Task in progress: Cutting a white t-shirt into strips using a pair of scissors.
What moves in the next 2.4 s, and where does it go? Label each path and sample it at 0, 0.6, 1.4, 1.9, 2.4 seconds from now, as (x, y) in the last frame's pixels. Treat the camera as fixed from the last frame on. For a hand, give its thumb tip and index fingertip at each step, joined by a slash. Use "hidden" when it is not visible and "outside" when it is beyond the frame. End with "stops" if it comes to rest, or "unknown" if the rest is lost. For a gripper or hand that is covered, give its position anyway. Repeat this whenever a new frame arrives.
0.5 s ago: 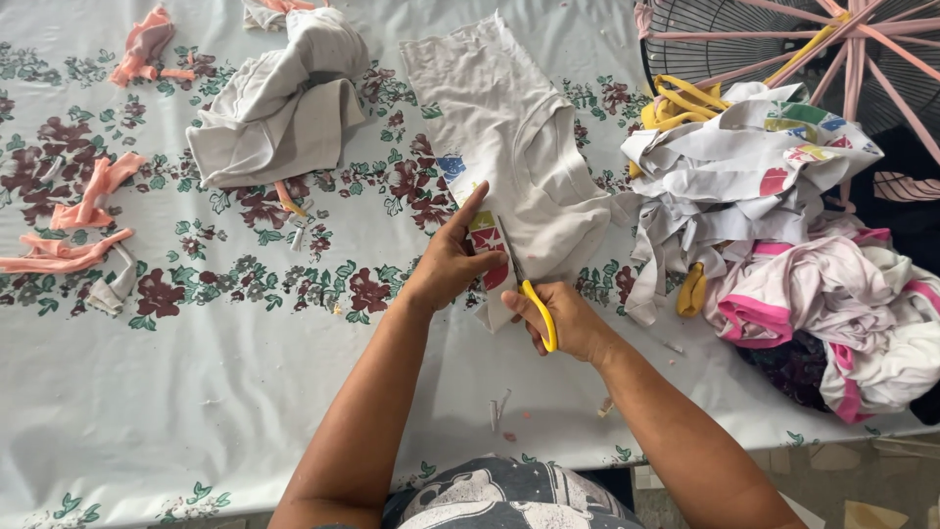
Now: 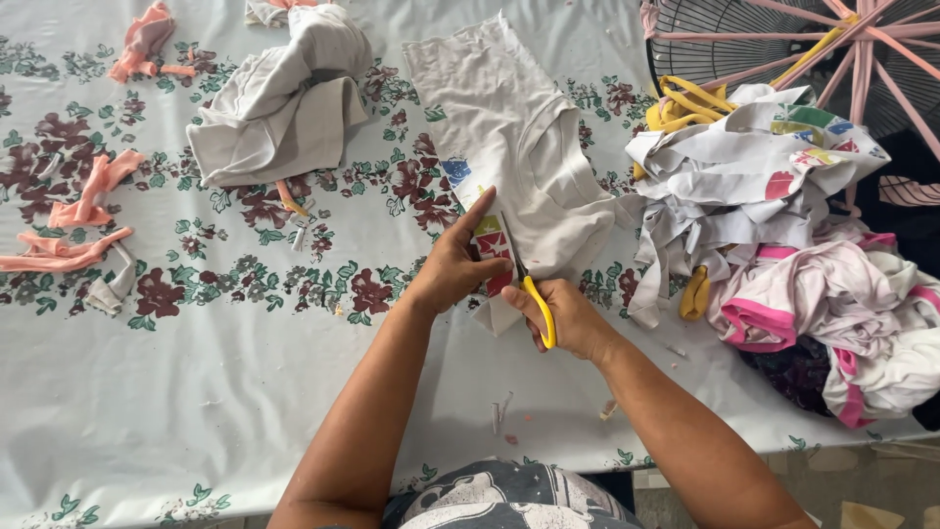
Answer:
yellow-handled scissors: (524, 281) (525, 277) (516, 262) (515, 260) (520, 255)
left hand: (506, 269)/(488, 191) (498, 248)/(478, 189) (505, 260)/(480, 182) (506, 262)/(479, 184) (511, 261)/(466, 176)
right hand: (506, 290)/(527, 323) (504, 289)/(526, 320) (495, 273)/(515, 303) (494, 270)/(514, 299) (498, 269)/(519, 294)

